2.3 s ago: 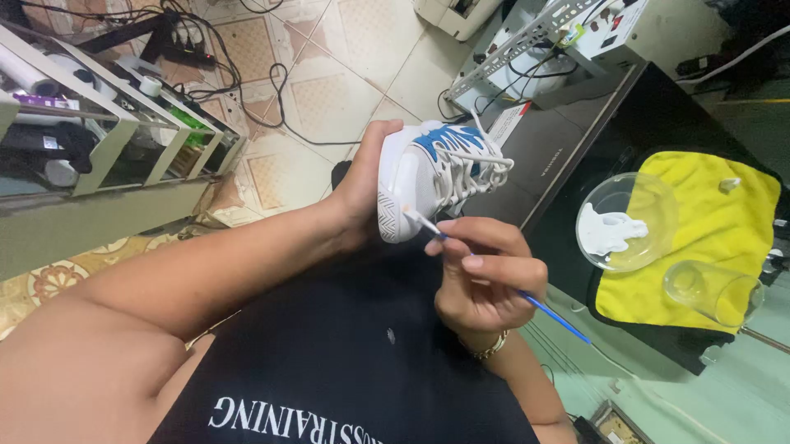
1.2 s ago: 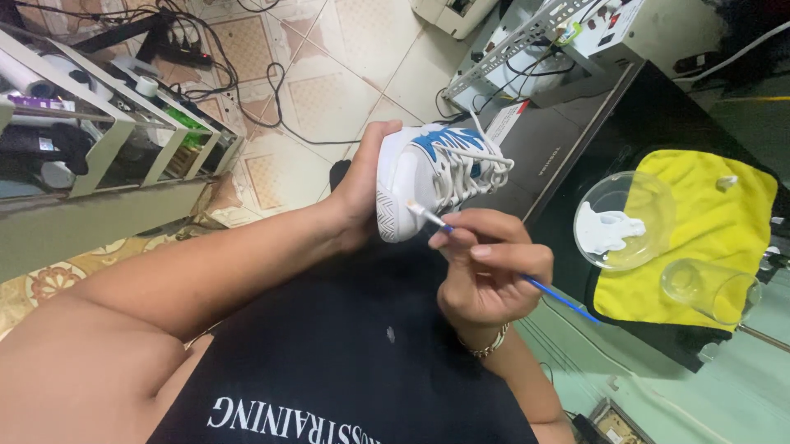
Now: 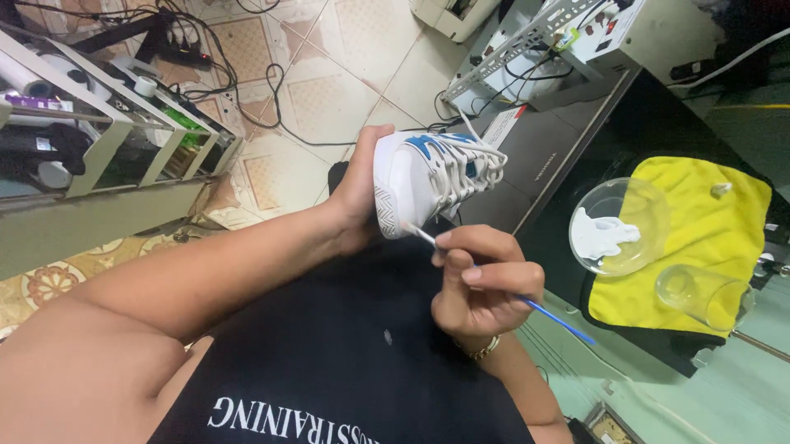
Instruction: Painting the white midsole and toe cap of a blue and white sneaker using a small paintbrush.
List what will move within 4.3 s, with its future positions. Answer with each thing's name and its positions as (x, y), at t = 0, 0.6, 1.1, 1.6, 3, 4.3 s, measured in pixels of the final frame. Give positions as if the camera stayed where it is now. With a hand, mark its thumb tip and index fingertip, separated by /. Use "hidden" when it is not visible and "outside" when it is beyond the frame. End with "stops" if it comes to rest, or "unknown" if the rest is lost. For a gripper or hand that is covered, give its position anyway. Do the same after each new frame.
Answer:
blue and white sneaker: (432, 175) (429, 171) (406, 132) (410, 108) (366, 129) (396, 151)
small blue paintbrush: (496, 282) (499, 268) (568, 286) (465, 251) (472, 166) (540, 240)
left hand: (387, 124)/(436, 156) (381, 120)/(432, 152) (345, 118)/(418, 139) (368, 137)/(420, 139) (325, 127)/(368, 140) (388, 181)/(349, 103)
right hand: (450, 252)/(481, 266) (448, 237)/(485, 248) (552, 261)/(576, 274) (416, 223)/(445, 232) (452, 159)/(448, 102) (617, 309)/(549, 249)

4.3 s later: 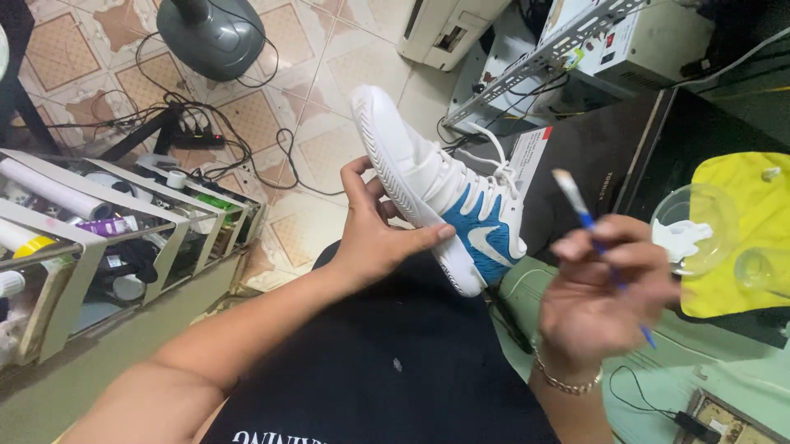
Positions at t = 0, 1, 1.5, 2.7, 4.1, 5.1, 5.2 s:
blue and white sneaker: (442, 197) (414, 188) (413, 189) (540, 135) outside (508, 47) (507, 47)
small blue paintbrush: (605, 257) (510, 226) (505, 231) (525, 194) hidden (438, 85) (438, 84)
left hand: (443, 228)/(384, 160) (438, 233)/(374, 160) (437, 233)/(371, 160) (455, 151)/(446, 110) outside outside outside
right hand: (702, 312)/(617, 265) (470, 208)/(506, 220) (468, 213)/(502, 225) (470, 245)/(494, 216) (424, 57)/(434, 75) (433, 33)/(442, 53) (437, 30)/(446, 47)

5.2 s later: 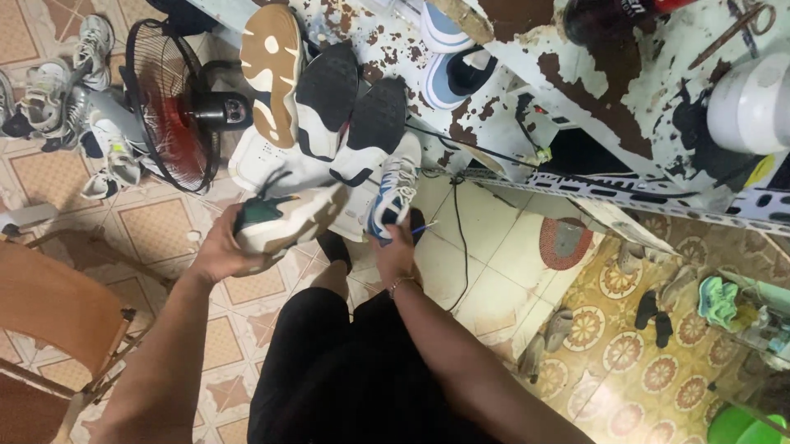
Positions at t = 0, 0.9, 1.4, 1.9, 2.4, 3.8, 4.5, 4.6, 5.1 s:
blue and white sneaker: (393, 192) (269, 224) (269, 224) (269, 224) (269, 224) (269, 224) hidden hidden hidden
blue and white sneaker: hidden outside outside outside outside (589, 169) (614, 229) (619, 232) (674, 268)
small blue paintbrush: (420, 229) (396, 250) (418, 266) hidden hidden outside outside outside outside
cream sneaker with green heel and brown sole: (289, 221) (263, 204) (219, 223) (198, 268) (198, 268) (198, 268) hidden hidden hidden
left hand: (270, 263)/(255, 209) (287, 214)/(275, 228) (228, 228)/(222, 247) (33, 94)/outside outside outside (710, 296)/(688, 282) (715, 296)/(691, 284) outside/(787, 315)
right hand: (370, 235)/(384, 224) (374, 258)/(392, 235) (393, 268)/(407, 246) (454, 263)/(461, 253) unknown

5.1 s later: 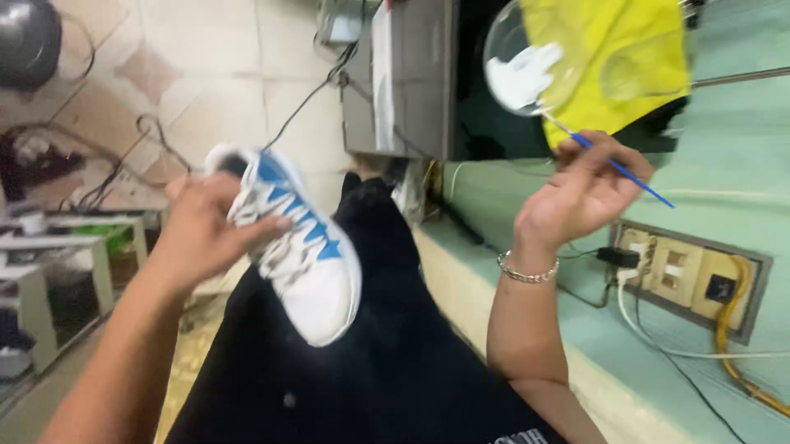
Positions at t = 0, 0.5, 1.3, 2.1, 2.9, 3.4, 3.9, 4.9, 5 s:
blue and white sneaker: (294, 241) (294, 249) (310, 233) (330, 203) (330, 200) (332, 197) (332, 200) (323, 207) (322, 207)
small blue paintbrush: (605, 158) (579, 86) (585, 110) (453, 241) (443, 245) (443, 250) stops
left hand: (284, 222)/(270, 211) (300, 241)/(289, 218) (301, 221)/(288, 211) (278, 237)/(262, 230) (275, 245)/(257, 234) (274, 249)/(255, 238) (272, 255)/(252, 246) (263, 259)/(247, 257) (263, 260)/(247, 259)
right hand: (607, 141)/(617, 144) (550, 71)/(566, 58) (567, 90)/(578, 92) (421, 248)/(440, 232) (405, 256)/(428, 243) (403, 262)/(425, 248) (405, 258)/(429, 245) (399, 264)/(420, 253) (401, 262)/(424, 251)

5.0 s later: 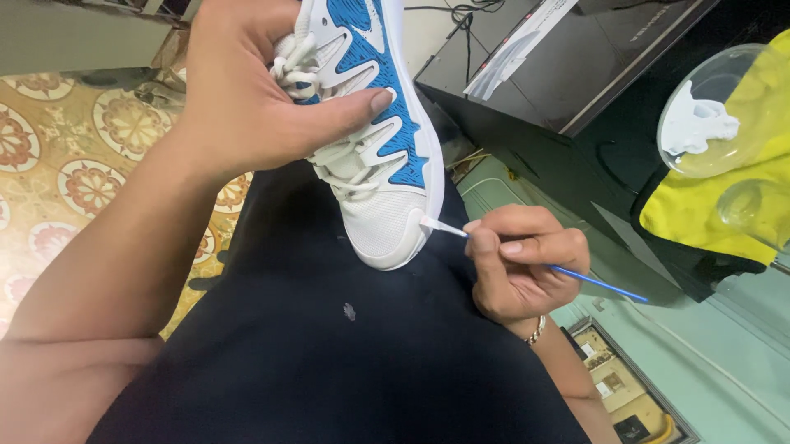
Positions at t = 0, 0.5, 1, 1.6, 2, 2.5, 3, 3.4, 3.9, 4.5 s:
blue and white sneaker: (370, 123) (363, 121) (355, 119) (355, 118) (363, 126) stops
small blue paintbrush: (533, 259) (527, 257) (522, 264) (516, 272) (512, 281) (507, 267) (520, 275) (517, 265) (522, 273) (524, 272)
left hand: (380, 96)/(365, 78) (371, 93)/(355, 73) (362, 88)/(350, 69) (361, 89)/(349, 68) (366, 93)/(352, 72) (364, 95)/(354, 72) (362, 93)/(348, 69) (364, 93)/(351, 71) (366, 94)/(349, 78) (363, 98)/(345, 84)
right hand: (476, 229)/(516, 238) (469, 229)/(509, 239) (467, 233)/(506, 243) (459, 236)/(497, 249) (451, 243)/(489, 251) (449, 241)/(487, 248) (458, 238)/(492, 245) (463, 231)/(496, 240) stops

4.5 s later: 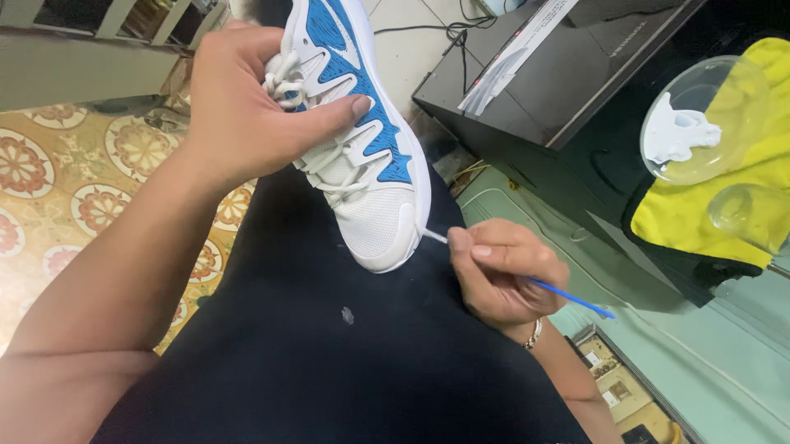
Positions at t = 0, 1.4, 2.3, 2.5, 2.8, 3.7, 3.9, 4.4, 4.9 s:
blue and white sneaker: (354, 130) (359, 133) (353, 121) (345, 127) (361, 139) (379, 150) (377, 136) stops
small blue paintbrush: (516, 273) (519, 256) (538, 242) (714, 224) (729, 225) (662, 264) (536, 255) (514, 243) (512, 251)
left hand: (355, 105)/(338, 92) (365, 108)/(348, 95) (364, 105)/(350, 76) (357, 102)/(341, 77) (358, 114)/(347, 90) (383, 103)/(368, 89) (385, 100)/(369, 85) (377, 103)/(361, 87) (380, 105)/(363, 87)
right hand: (458, 233)/(490, 246) (463, 226)/(497, 239) (490, 212)/(526, 226) (700, 189)/(732, 205) (722, 185)/(737, 211) (622, 215)/(653, 243) (498, 241)/(535, 245) (468, 233)/(500, 238) (464, 239)/(496, 243)

